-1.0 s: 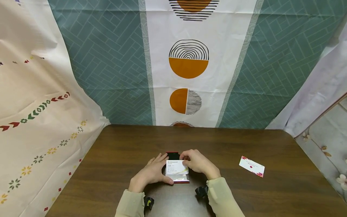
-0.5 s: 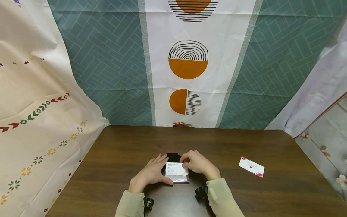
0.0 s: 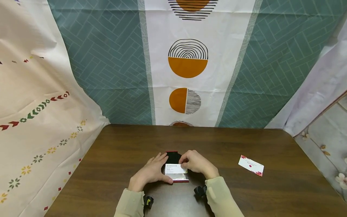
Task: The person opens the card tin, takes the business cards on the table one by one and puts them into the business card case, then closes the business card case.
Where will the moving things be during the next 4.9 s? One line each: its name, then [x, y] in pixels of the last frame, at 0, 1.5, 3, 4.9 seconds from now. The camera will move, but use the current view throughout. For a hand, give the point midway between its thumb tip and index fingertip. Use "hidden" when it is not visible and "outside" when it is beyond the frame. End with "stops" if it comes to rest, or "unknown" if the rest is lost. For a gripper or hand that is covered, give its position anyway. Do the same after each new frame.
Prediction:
business card with pink flowers: [251, 166] [251, 166] [251, 166] [230, 167]
right hand: [180, 167] [183, 165] [240, 163] [228, 155]

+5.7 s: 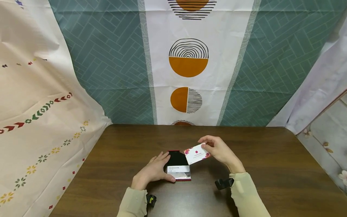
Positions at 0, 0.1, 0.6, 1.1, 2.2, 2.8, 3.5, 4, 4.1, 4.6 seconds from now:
business card with pink flowers: [197, 154] [193, 152] [183, 157] [179, 164] [179, 166] [178, 170] stops
right hand: [199, 145] [196, 146] [188, 152] [183, 159] [183, 161] [182, 167] [182, 174] [186, 174] stops

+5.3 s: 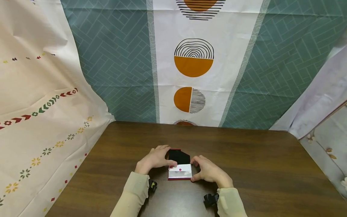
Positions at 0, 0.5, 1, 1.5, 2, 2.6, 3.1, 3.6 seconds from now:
left hand: [172, 156] [169, 152] [170, 155] [170, 159] [171, 166] [172, 171] [173, 173] unknown

